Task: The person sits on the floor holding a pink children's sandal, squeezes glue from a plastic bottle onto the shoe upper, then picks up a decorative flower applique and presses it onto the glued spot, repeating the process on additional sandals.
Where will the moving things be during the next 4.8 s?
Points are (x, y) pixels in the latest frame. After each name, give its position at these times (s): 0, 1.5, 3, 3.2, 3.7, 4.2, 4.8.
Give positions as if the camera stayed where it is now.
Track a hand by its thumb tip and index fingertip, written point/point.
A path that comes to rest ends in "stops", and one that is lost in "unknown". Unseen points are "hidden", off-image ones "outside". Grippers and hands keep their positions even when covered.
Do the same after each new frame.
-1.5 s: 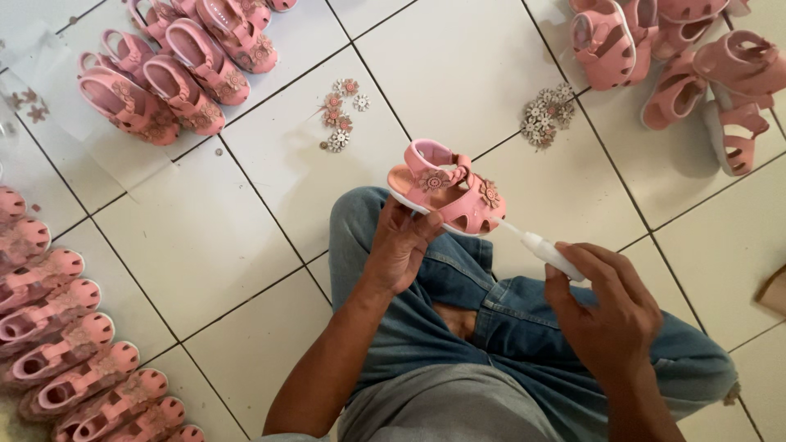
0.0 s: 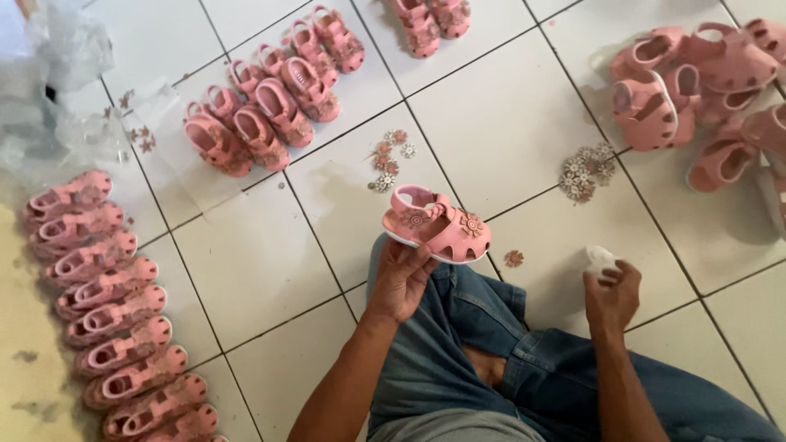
pink sandal with several flowers: (437, 227) (455, 174) (495, 252) (495, 254) (494, 257) (498, 257) (513, 265)
pinkish flower applique: hidden hidden (532, 295) (520, 287) (522, 286) (528, 286) (514, 296)
left hand: (423, 248)/(422, 219) (440, 188)/(441, 164) (479, 274)/(478, 236) (481, 279)/(478, 239) (485, 283)/(484, 235) (489, 284)/(485, 236) (485, 252)/(505, 242)
right hand: (586, 262)/(620, 251) (598, 136)/(617, 144) (546, 305)/(545, 302) (535, 293)/(538, 296) (537, 290)/(540, 293) (537, 288)/(544, 292) (593, 304)/(597, 287)

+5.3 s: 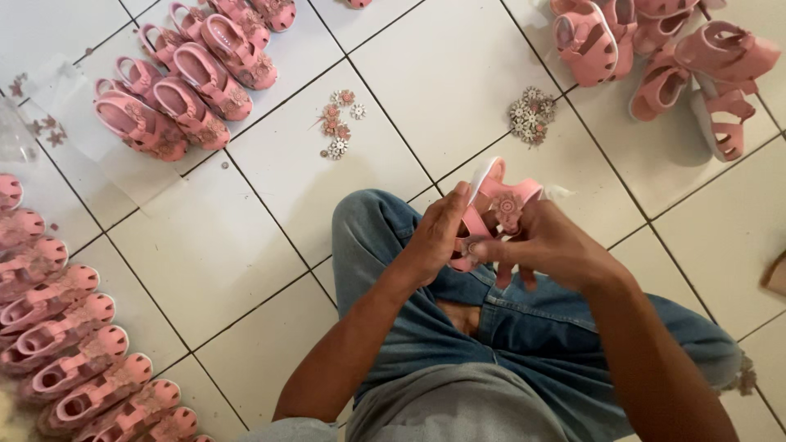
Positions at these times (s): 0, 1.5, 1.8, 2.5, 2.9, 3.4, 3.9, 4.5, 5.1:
pink sandal with several flowers: (489, 215) (464, 199) (466, 203) (373, 187) (335, 202) (333, 146) (277, 31) stops
pinkish flower applique: (468, 249) (450, 223) (417, 220) (357, 215) (322, 236) hidden hidden hidden hidden
left hand: (460, 184)/(492, 205) (423, 174)/(475, 180) (423, 182)/(463, 183) (323, 182)/(371, 165) (294, 199)/(323, 182) (291, 148)/(310, 130) (285, 155)/(237, 131) (305, 148)/(265, 120) (404, 150)/(395, 123)
right hand: (477, 250)/(476, 242) (476, 242)/(473, 214) (465, 248)/(469, 235) (460, 246)/(452, 245) (452, 255)/(451, 244) (318, 160)/(317, 135) (273, 51)/(256, 21) (362, 186)/(360, 173) (573, 255)/(574, 245)

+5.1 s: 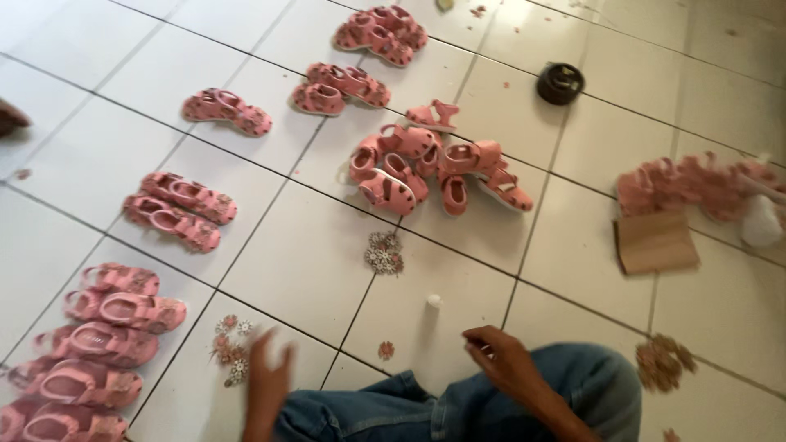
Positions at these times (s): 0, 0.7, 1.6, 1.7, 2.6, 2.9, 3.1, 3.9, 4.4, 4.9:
pink sandal with white sole: (432, 117) (431, 112) (387, 332) (380, 347) (360, 386) (361, 433) outside (379, 429) outside (353, 412)
left hand: (293, 342)/(276, 324) (394, 282)/(337, 232) (350, 298)/(396, 286) (334, 307)/(383, 291) (291, 376)/(346, 355) (289, 391)/(355, 389) (293, 392)/(365, 395) (331, 367)/(391, 370) (365, 372)/(414, 376) (310, 389)/(357, 377)
right hand: (469, 349)/(466, 339) (440, 99)/(445, 82) (417, 316)/(408, 304) (411, 325)/(403, 302) (398, 432)/(402, 422) outside/(393, 437) outside/(392, 441) (395, 429)/(401, 410) outside (400, 417)/(399, 403)

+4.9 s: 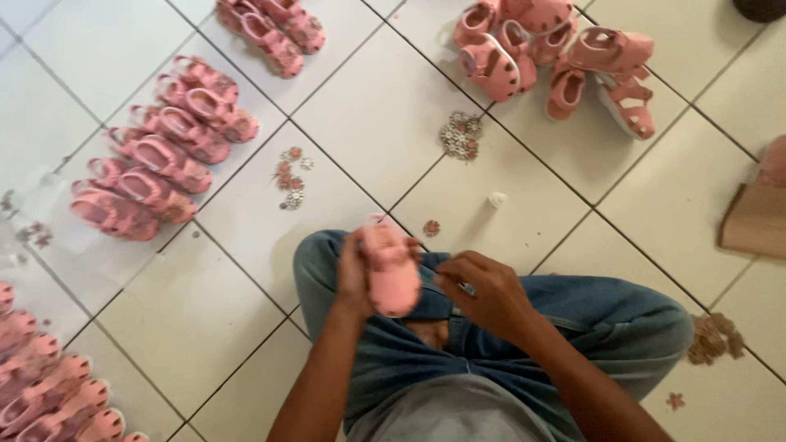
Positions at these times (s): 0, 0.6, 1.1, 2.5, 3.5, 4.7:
white plastic glue bottle: (496, 200) (491, 203) (467, 206) (503, 271) (502, 267) (510, 263)
pink sandal with white sole: (389, 266) (365, 232) (380, 211) (420, 204) (424, 202) (426, 198)
left hand: (360, 227)/(406, 233) (326, 206)/(366, 198) (343, 189)/(381, 179) (382, 189)/(425, 178) (387, 191)/(425, 177) (388, 186)/(430, 175)
right hand: (440, 276)/(441, 266) (474, 197)/(483, 189) (450, 209)/(455, 198) (502, 279)/(509, 256) (503, 280)/(509, 256) (509, 276)/(516, 252)

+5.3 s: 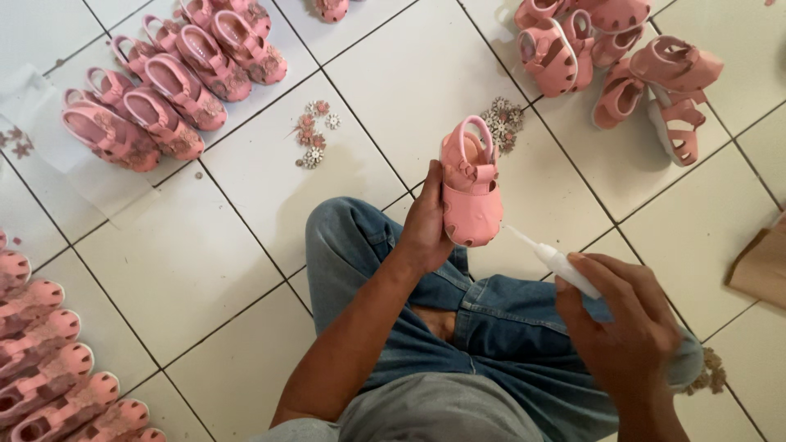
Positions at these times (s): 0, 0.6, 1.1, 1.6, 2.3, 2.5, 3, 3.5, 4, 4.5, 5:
white plastic glue bottle: (565, 269) (561, 272) (556, 272) (570, 205) (550, 189) stops
pink sandal with white sole: (470, 184) (471, 186) (469, 186) (460, 181) (472, 165) (476, 174) (506, 209) (605, 247) (635, 253) (606, 244) (542, 218)
pinkish flower applique: hidden hidden hidden hidden hidden hidden hidden hidden (699, 359) (716, 364) (628, 292)
left hand: (432, 163)/(476, 159) (434, 164)/(480, 160) (432, 164)/(475, 160) (426, 161)/(470, 160) (440, 144)/(481, 146) (444, 153)/(488, 155) (493, 182)/(526, 190) (616, 219)/(628, 234) (650, 226)/(654, 240) (622, 223)/(625, 231) (521, 191)/(558, 208)
right hand: (559, 282)/(578, 256) (558, 282)/(573, 260) (554, 281)/(569, 259) (560, 209)/(567, 201) (548, 195)/(570, 187) (532, 227)/(534, 218) (511, 332)/(516, 317) (681, 415)/(685, 417) (689, 355)/(710, 353) (726, 373)/(723, 363) (639, 299)/(631, 290)

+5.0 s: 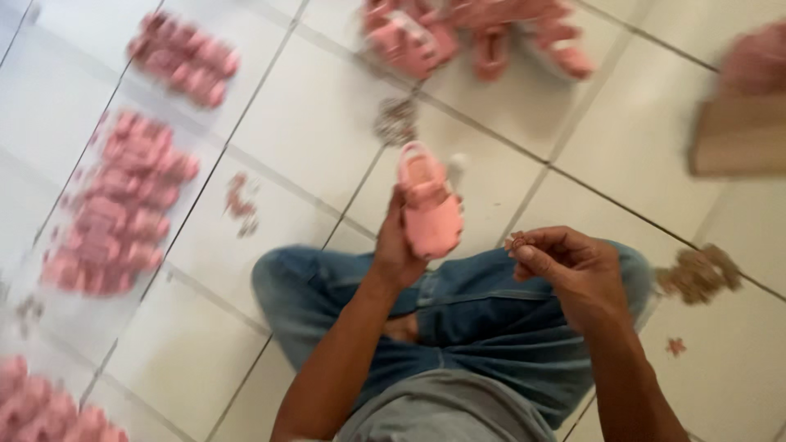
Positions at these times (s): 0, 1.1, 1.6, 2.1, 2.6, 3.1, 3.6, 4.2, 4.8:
pink sandal with white sole: (427, 203) (384, 212) (382, 212) (390, 215) (409, 232) (396, 234) (343, 222) (334, 211) (332, 206)
pinkish flower applique: (515, 243) (394, 254) (395, 243) (408, 244) (412, 265) (395, 271) (350, 256) (345, 237) (345, 223)
left hand: (394, 188)/(441, 187) (342, 204)/(388, 187) (339, 205)/(381, 189) (350, 208)/(389, 195) (379, 205)/(423, 206) (369, 205)/(413, 207) (317, 192)/(363, 193) (305, 192)/(348, 187) (300, 203)/(339, 189)
right hand: (525, 247)/(519, 240) (401, 259)/(411, 259) (400, 246)/(406, 248) (412, 246)/(427, 261) (402, 274)/(401, 247) (383, 272)/(401, 279) (334, 266)/(348, 266) (330, 241)/(339, 240) (351, 252)/(340, 215)

